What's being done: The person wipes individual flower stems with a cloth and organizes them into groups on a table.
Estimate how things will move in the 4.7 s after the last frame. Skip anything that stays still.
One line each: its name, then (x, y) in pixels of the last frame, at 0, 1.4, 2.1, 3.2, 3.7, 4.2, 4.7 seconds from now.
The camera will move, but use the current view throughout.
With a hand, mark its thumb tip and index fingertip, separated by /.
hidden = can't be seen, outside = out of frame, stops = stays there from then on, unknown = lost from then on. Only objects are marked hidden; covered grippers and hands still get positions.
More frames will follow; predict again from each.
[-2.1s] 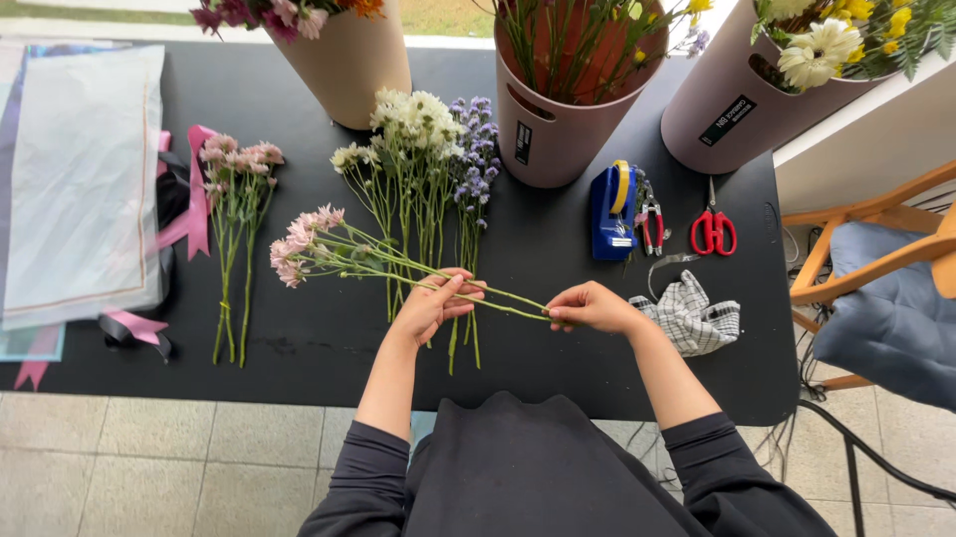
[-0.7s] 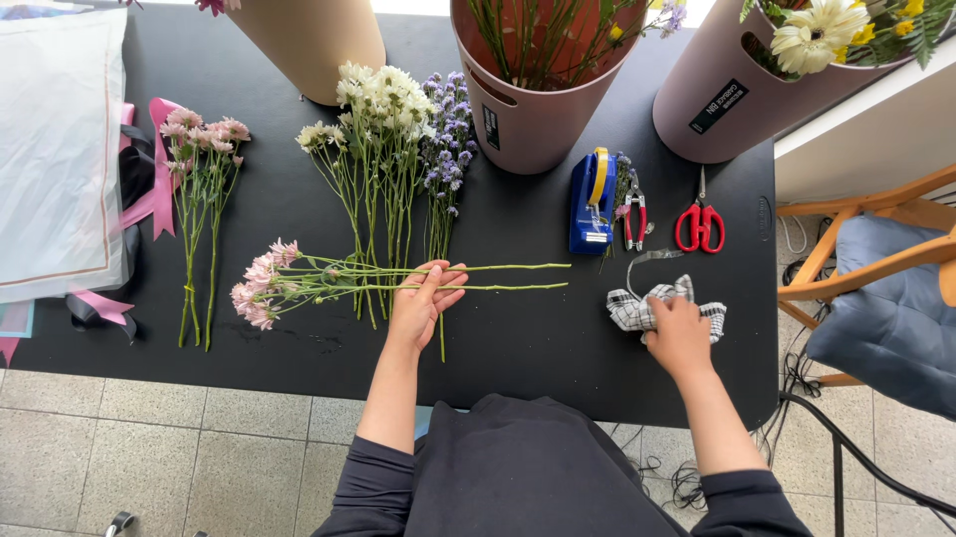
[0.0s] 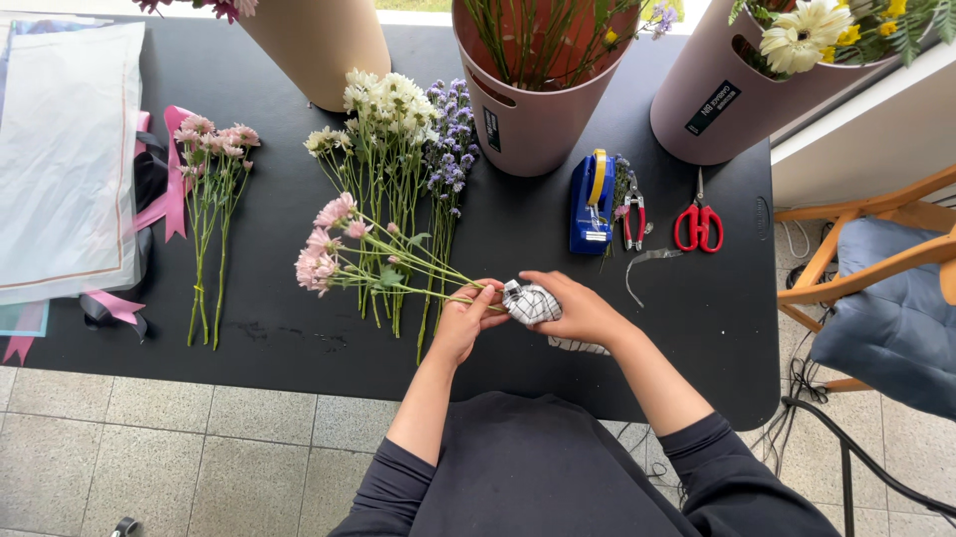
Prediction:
pair of pink flower stems: (400, 268) (397, 237) (388, 251) (374, 265) (424, 284) stops
checkered cloth: (541, 309) (540, 309) (544, 311) (596, 320) (612, 305) (603, 304) (612, 311)
left hand: (493, 286)/(502, 283) (481, 266)/(487, 262) (502, 280)/(513, 275) (441, 251)/(460, 242) (493, 268)/(512, 261) (503, 270)/(520, 263) (518, 277)/(539, 277)
right hand: (535, 329)/(520, 276) (555, 325)/(540, 292) (550, 325)/(548, 293) (601, 301)/(611, 283) (684, 281)/(634, 257) (645, 264)/(617, 265) (631, 272)/(641, 276)

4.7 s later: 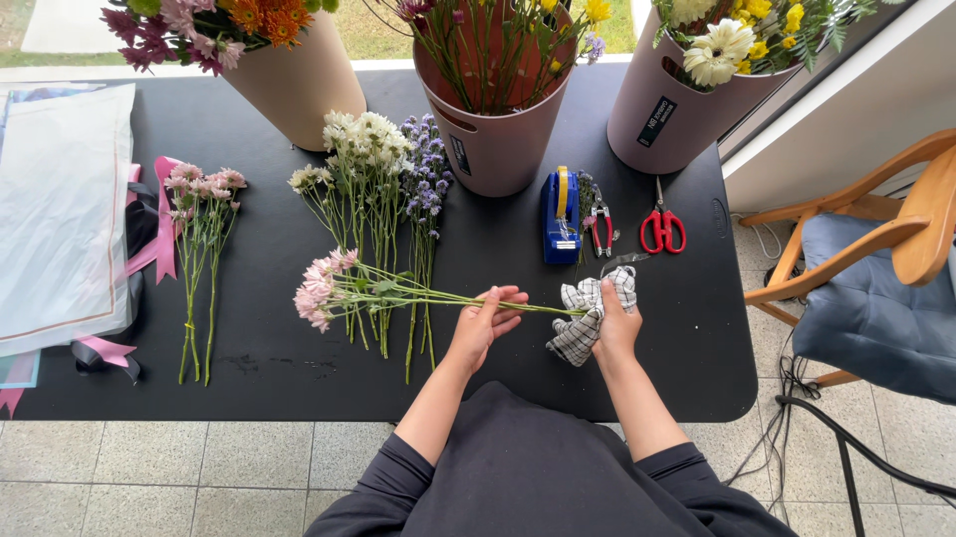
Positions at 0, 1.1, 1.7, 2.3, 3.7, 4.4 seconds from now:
pair of pink flower stems: (406, 294) (425, 314) (416, 308) (414, 308) (403, 293) (387, 292)
checkered cloth: (589, 313) (604, 297) (634, 283) (581, 297) (575, 329) (581, 324)
left hand: (496, 286)/(517, 286) (492, 299)/(507, 302) (477, 292)/(492, 292) (476, 291)/(492, 295) (480, 302)/(487, 300) (464, 298)/(471, 296)
right hand: (603, 275)/(614, 279) (614, 265)/(622, 271) (617, 275)/(650, 266) (560, 315)/(553, 283) (573, 337)/(556, 314) (585, 330)/(562, 313)

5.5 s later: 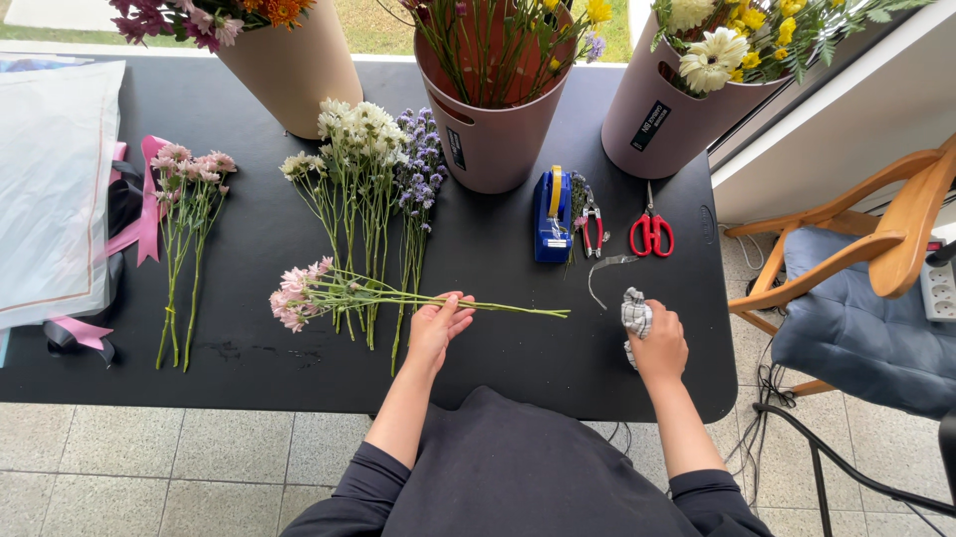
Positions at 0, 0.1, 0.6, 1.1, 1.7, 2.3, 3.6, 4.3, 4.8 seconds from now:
pair of pink flower stems: (385, 297) (389, 294) (401, 289) (388, 282) (314, 241) (219, 236) (99, 172) (88, 165) (88, 165)
checkered cloth: (636, 318) (638, 317) (650, 332) stops
bunch of pink flower stems: (184, 234) (184, 234) (184, 234) (184, 234) (184, 234) (184, 234) (184, 234) (184, 234) (205, 238)
stack of wrapping sheets: (52, 191) (52, 191) (52, 191) (52, 191) (52, 191) (52, 191) (52, 191) outside outside
pink ribbon: (136, 230) (136, 230) (136, 230) (136, 230) (136, 230) (136, 230) (136, 230) (136, 230) (113, 237)
black ribbon: (122, 204) (122, 204) (122, 204) (122, 204) (122, 204) (122, 204) (122, 204) (122, 204) (95, 215)
left hand: (456, 296)/(462, 294) (459, 296)/(466, 294) (473, 305)/(480, 302) (487, 314)/(493, 309) (415, 336)/(423, 329) (320, 342)/(322, 324) (116, 273)/(161, 293) (111, 279)/(105, 260) (110, 285)/(97, 262)
right hand: (632, 328)/(648, 305) (625, 325)/(656, 300) (569, 313)/(569, 295) (510, 334)/(504, 345) (450, 331)/(441, 333) (371, 349)/(365, 345) (248, 280)/(248, 285) (215, 263)/(230, 251) (202, 282)/(223, 261)

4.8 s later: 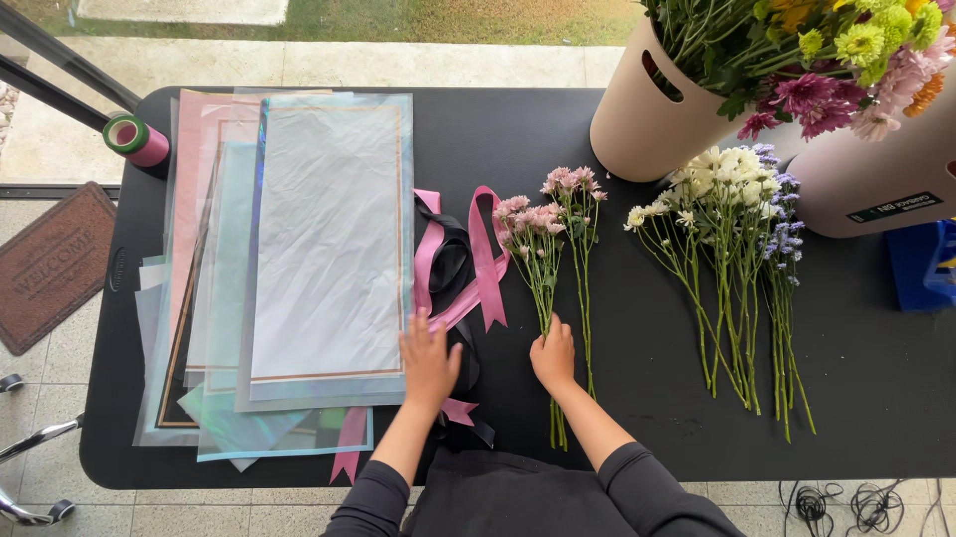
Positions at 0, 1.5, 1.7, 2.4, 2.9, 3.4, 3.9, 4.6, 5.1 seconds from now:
single pink flower stem: hidden (523, 264) (515, 273) (454, 270) (466, 260) (484, 269) (502, 264) (628, 329) (669, 396)
bunch of pink flower stems: (539, 291) (552, 275) (559, 275) (638, 273) (594, 256) (545, 270) (548, 281) stops
pink ribbon: (463, 298) (426, 302) stops
black ribbon: (448, 276) (419, 266) stops
left hand: (460, 348)/(444, 325) (549, 320)/(547, 313) (537, 318)/(540, 312) (476, 298)/(482, 291) (479, 304)/(485, 299) (492, 314)/(501, 310) (526, 311)/(533, 308) (680, 360)/(679, 353) (731, 392)/(740, 390)
right hand: (542, 339)/(553, 314) (547, 333)/(551, 316) (553, 329)/(556, 314) (595, 314)/(608, 295) (583, 305)/(590, 284) (542, 309)/(557, 289) (570, 362)/(558, 353) (772, 396)/(752, 409) (836, 376)/(822, 386)

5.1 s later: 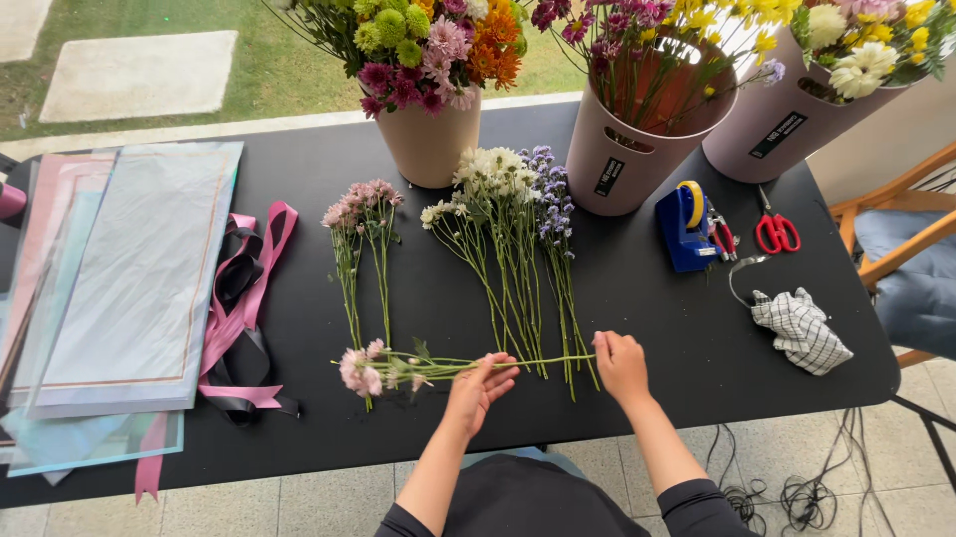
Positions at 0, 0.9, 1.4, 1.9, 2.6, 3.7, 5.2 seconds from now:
checkered cloth: (801, 328) (801, 328) (781, 317) (778, 320) (725, 322) (713, 351) (743, 350)
single pink flower stem: (445, 367) (519, 346) (563, 345) (581, 347) (595, 349) (599, 362) (603, 358)
left hand: (490, 354)/(506, 354) (564, 334)/(573, 328) (603, 327)/(611, 320) (622, 326)/(629, 321) (641, 329)/(654, 333) (682, 340)/(683, 337) (683, 341)/(681, 339)
right hand: (597, 332)/(596, 345) (710, 315)/(719, 303) (764, 331)/(780, 307) (794, 323)/(808, 315) (718, 337)/(717, 322) (704, 355)/(703, 333) (739, 353)/(717, 309)

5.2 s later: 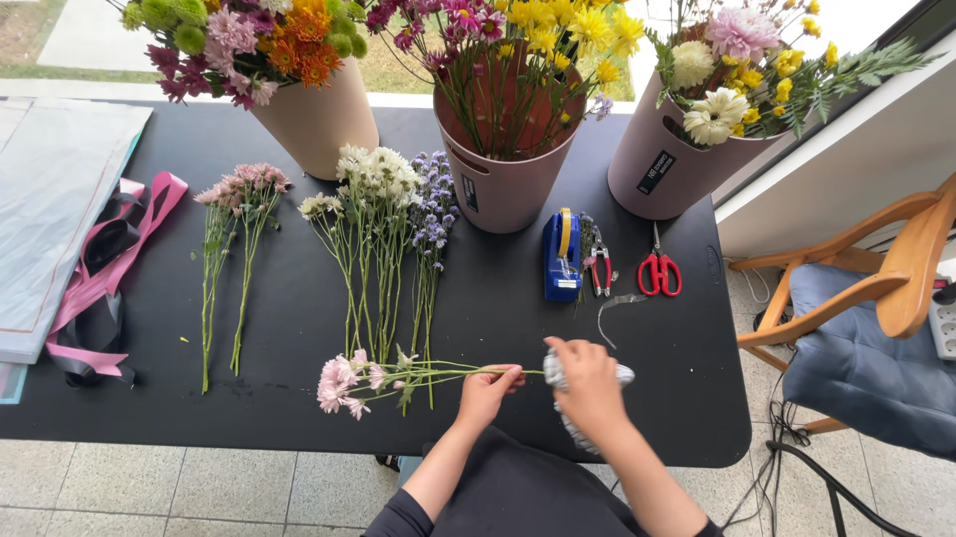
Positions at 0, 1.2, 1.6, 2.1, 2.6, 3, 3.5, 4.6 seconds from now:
checkered cloth: (580, 388) (571, 383) (587, 386) (587, 394) (596, 389) (588, 396) (597, 402) (575, 385)
single pink flower stem: (436, 374) (452, 372) (436, 367) (425, 371) (415, 370) (417, 369) (397, 365) (334, 329)
left hand: (519, 370)/(521, 367) (514, 367)/(524, 366) (499, 362)/(508, 363) (504, 371)/(509, 365) (493, 365)/(499, 360) (493, 368)/(497, 363) (471, 360)/(476, 356) (399, 362)/(406, 360)
right hand: (567, 390)/(550, 342) (547, 388)/(544, 371) (569, 387)/(568, 375) (564, 393)/(569, 378) (580, 387)/(567, 368) (563, 386)/(578, 382) (575, 375)/(589, 376) (417, 379)/(409, 376)

